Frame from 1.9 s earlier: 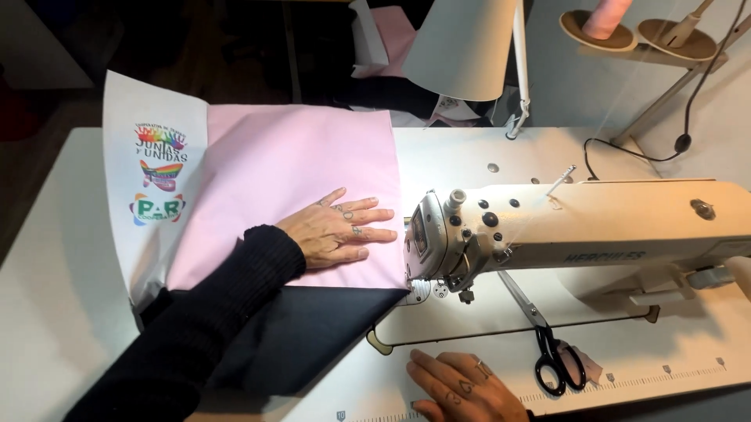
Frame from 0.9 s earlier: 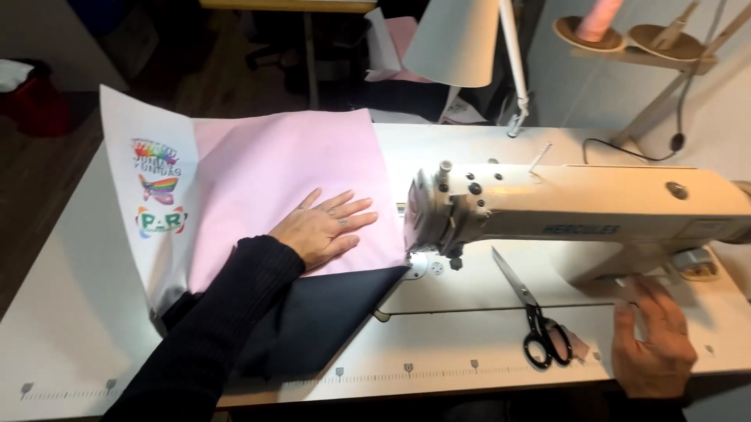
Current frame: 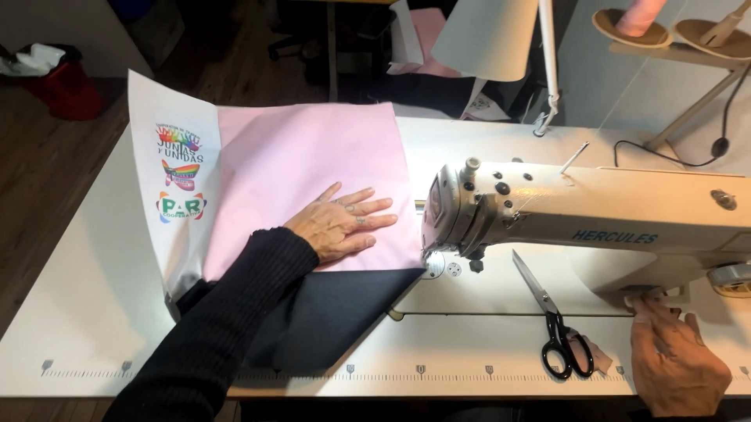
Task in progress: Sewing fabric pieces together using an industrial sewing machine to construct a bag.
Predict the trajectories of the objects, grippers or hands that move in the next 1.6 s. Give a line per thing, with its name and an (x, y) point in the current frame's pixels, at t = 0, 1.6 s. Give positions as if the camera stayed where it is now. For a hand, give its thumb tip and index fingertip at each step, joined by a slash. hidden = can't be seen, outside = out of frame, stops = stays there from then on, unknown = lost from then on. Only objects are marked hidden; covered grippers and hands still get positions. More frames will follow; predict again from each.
right hand: (644, 315)/(643, 307) (654, 355)/(681, 339)

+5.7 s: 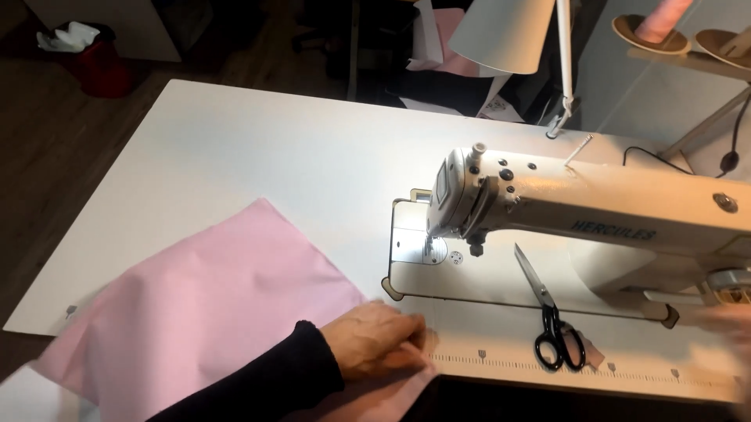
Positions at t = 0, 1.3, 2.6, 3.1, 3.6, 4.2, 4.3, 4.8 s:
pink, black and white fabric bag: (211, 328) outside outside outside outside outside outside outside
black-handled scissors: (549, 313) outside outside (651, 369) (592, 394) stops
left hand: (421, 366)/(409, 347) outside outside outside unknown

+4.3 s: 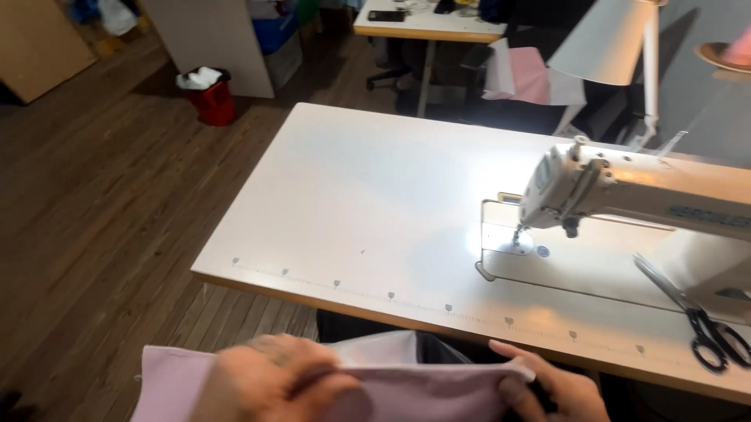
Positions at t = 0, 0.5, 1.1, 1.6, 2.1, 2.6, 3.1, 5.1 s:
pink, black and white fabric bag: (375, 389) (421, 369) (435, 363) (431, 365) (433, 369) (503, 364) (423, 344) (372, 319)
black-handled scissors: (692, 313) (692, 313) (692, 313) (692, 313) (692, 313) (692, 313) (692, 313) (554, 288)
left hand: (349, 382)/(329, 371) (293, 340)/(287, 339) (341, 325)/(345, 330) (375, 367)/(363, 362) (387, 370)/(380, 327) (411, 365)/(402, 327) (340, 278)/(340, 273) (277, 205)/(303, 220)
right hand: (504, 375)/(495, 359) (587, 342)/(569, 330) (554, 335)/(571, 303) (437, 327)/(438, 318) (433, 343)/(431, 337) (549, 319)/(548, 315) (497, 394)/(502, 345) (590, 340)/(609, 285)

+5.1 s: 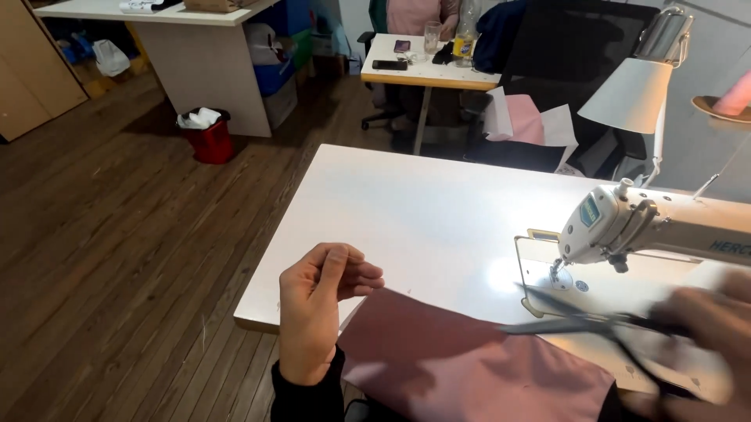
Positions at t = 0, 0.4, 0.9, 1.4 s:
black-handled scissors: (604, 326) (438, 297) (518, 294) outside
left hand: (338, 244)/(362, 260) (330, 251)/(359, 266) (210, 272)/(176, 261) (266, 290)/(241, 263)
right hand: (663, 382)/(666, 323) (468, 363)/(495, 296) (532, 340)/(557, 316) outside

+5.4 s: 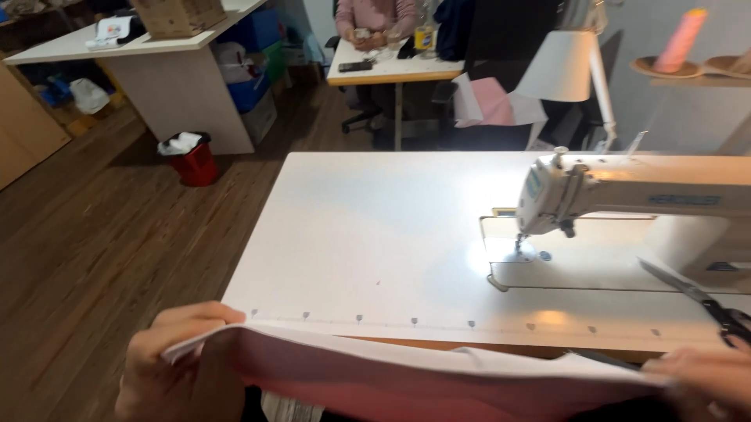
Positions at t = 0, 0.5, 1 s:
pink, black and white fabric bag: (422, 377) (437, 315) hidden
left hand: (214, 330)/(199, 326) (234, 278)/(213, 238) (292, 270)/(284, 241)
right hand: (667, 404)/(643, 370) (588, 284)/(588, 278) unknown

